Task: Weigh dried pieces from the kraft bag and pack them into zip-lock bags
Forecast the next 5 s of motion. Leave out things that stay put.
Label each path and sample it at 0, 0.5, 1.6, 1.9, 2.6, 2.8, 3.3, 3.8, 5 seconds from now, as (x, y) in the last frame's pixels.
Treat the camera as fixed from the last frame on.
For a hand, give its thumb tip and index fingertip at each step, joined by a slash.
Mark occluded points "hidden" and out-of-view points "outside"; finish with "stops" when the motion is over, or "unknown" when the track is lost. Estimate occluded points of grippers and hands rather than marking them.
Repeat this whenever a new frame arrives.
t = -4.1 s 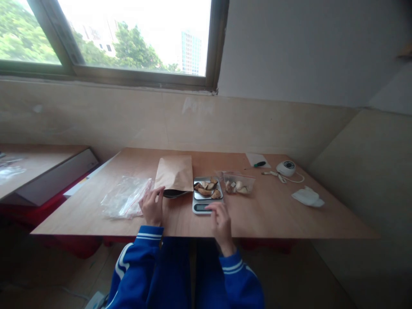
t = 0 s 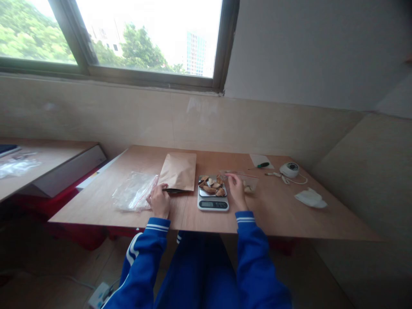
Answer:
clear zip-lock bag with red seal: hidden (138, 189) (137, 183) (214, 193) (213, 213) (199, 197) (186, 185) (187, 185) (188, 190)
bunch of brown dried pieces: (212, 186) (212, 186) (212, 186) (212, 186) (212, 186) (212, 186) (209, 185) (215, 185) (204, 181)
left hand: (164, 192)/(167, 184) (157, 194)/(154, 189) (147, 185)/(145, 181) (220, 215)/(223, 202) (197, 210)/(200, 205) (185, 197)/(184, 193) (182, 190)/(179, 189) stops
right hand: (230, 176)/(225, 176) (272, 218)/(269, 215) (254, 211)/(249, 209) (216, 211)/(215, 199) (227, 208)/(218, 205) (224, 200)/(219, 195) (211, 191)/(211, 181) (215, 187)/(214, 182) (202, 184)/(200, 183)

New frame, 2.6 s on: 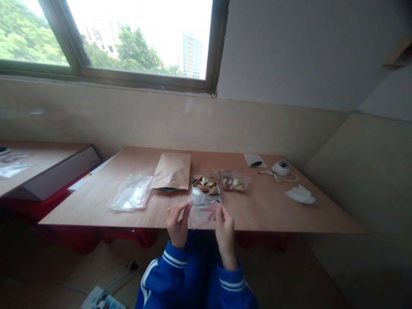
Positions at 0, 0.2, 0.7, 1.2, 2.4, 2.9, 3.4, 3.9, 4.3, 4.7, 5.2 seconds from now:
clear zip-lock bag with red seal: (204, 210) (191, 195) (179, 184) (180, 184) (181, 189) stops
bunch of brown dried pieces: (205, 184) (205, 184) (202, 184) (207, 183) (197, 181) (196, 178) hidden hidden hidden hidden hidden
small handful of dried slices: hidden hidden hidden hidden hidden hidden (199, 182) (201, 181) (201, 183) (202, 181) (190, 182)
left hand: (189, 208)/(191, 203) (177, 196)/(176, 191) (175, 189)/(172, 188) stops
right hand: (217, 205)/(209, 203) (215, 197)/(211, 193) (204, 190)/(204, 180) (207, 186)/(207, 181) (195, 183)/(194, 183) (202, 180)/(194, 178) (201, 174)/(197, 166) (199, 185)/(199, 181) (198, 184)/(196, 182) (202, 179)/(199, 180) (195, 169)/(188, 169)

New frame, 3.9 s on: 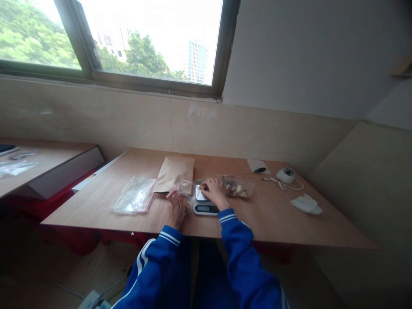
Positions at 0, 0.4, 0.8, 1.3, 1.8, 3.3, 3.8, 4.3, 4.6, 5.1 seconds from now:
clear zip-lock bag with red seal: (184, 195) (184, 195) (185, 196) (184, 195) (185, 197) (184, 197) (178, 201) (189, 217) (197, 214) (197, 221)
small handful of dried slices: (204, 186) (204, 188) (205, 186) (194, 187) hidden hidden hidden hidden hidden hidden
left hand: (179, 195)/(176, 192) (179, 195)/(176, 192) (179, 194)/(176, 191) (179, 195)/(176, 192) (179, 195)/(177, 192) (178, 194)/(176, 192) (167, 200)/(166, 197) (180, 195)/(185, 191) (187, 209)/(190, 202) (180, 211)/(182, 207)
right hand: (202, 190)/(202, 186) (201, 189)/(199, 187) (205, 184)/(203, 185) (200, 174)/(192, 173) (202, 188)/(200, 187) (200, 179)/(198, 176) (204, 191)/(200, 184) (210, 201)/(210, 200) (215, 208)/(216, 206) (228, 212)/(221, 213)

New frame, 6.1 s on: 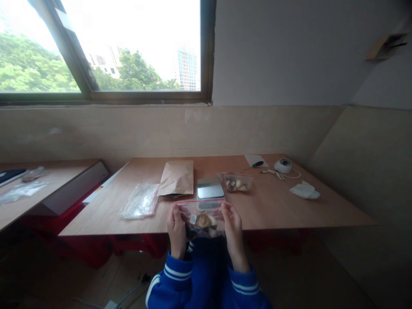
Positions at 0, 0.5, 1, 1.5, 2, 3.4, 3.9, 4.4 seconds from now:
left hand: (177, 205)/(184, 215) (185, 207)/(186, 209) (187, 209)/(188, 211) (184, 209)/(186, 212) (189, 208)/(190, 212) (187, 215)/(186, 216) (190, 215)/(188, 217) (198, 214)/(198, 214)
right hand: (223, 205)/(220, 205) (231, 205)/(228, 205) (232, 206)/(230, 207) (232, 206)/(229, 208) (226, 207)/(223, 207) (217, 209)/(215, 210) stops

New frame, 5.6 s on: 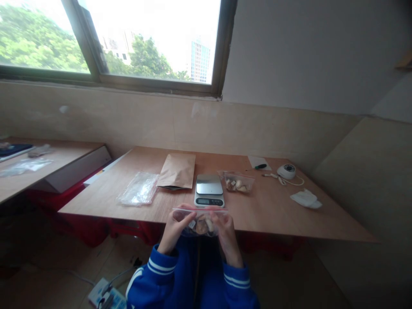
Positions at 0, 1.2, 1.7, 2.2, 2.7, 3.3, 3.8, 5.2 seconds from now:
clear zip-lock bag with red seal: (200, 222) (203, 223) (199, 222) (198, 221) (205, 220) (207, 213) (248, 205) (242, 194)
left hand: (196, 212)/(195, 211) (198, 214)/(198, 215) (199, 212)/(199, 214) (198, 210)/(198, 214) (192, 204)/(200, 213) (192, 208)/(198, 205) (185, 207)/(191, 207) (168, 192)/(169, 183)
right hand: (211, 211)/(206, 208) (209, 214)/(205, 209) (201, 210)/(200, 211) (200, 209)/(198, 210) (217, 205)/(210, 211) (217, 209)/(217, 199) (254, 210)/(259, 212) (243, 209)/(241, 201)

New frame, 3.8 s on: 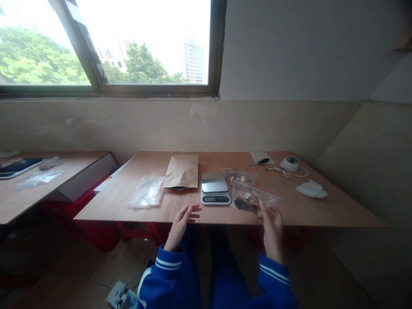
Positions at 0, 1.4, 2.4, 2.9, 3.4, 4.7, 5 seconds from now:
clear zip-lock bag with red seal: (254, 199) (247, 189) stops
handful of tan dried pieces: hidden hidden hidden hidden (185, 191) (216, 180) (213, 181)
left hand: (192, 206)/(199, 205) (175, 193)/(175, 184) (180, 182)/(181, 178) (184, 183)/(184, 180) (182, 182)/(183, 180) (177, 192)/(178, 188) (177, 193)/(178, 189)
right hand: (260, 204)/(265, 205) (249, 204)/(247, 196) (189, 198)/(184, 194) (179, 188)/(182, 183) (183, 195)/(183, 190) (216, 178)/(215, 178) (214, 188)/(209, 179)

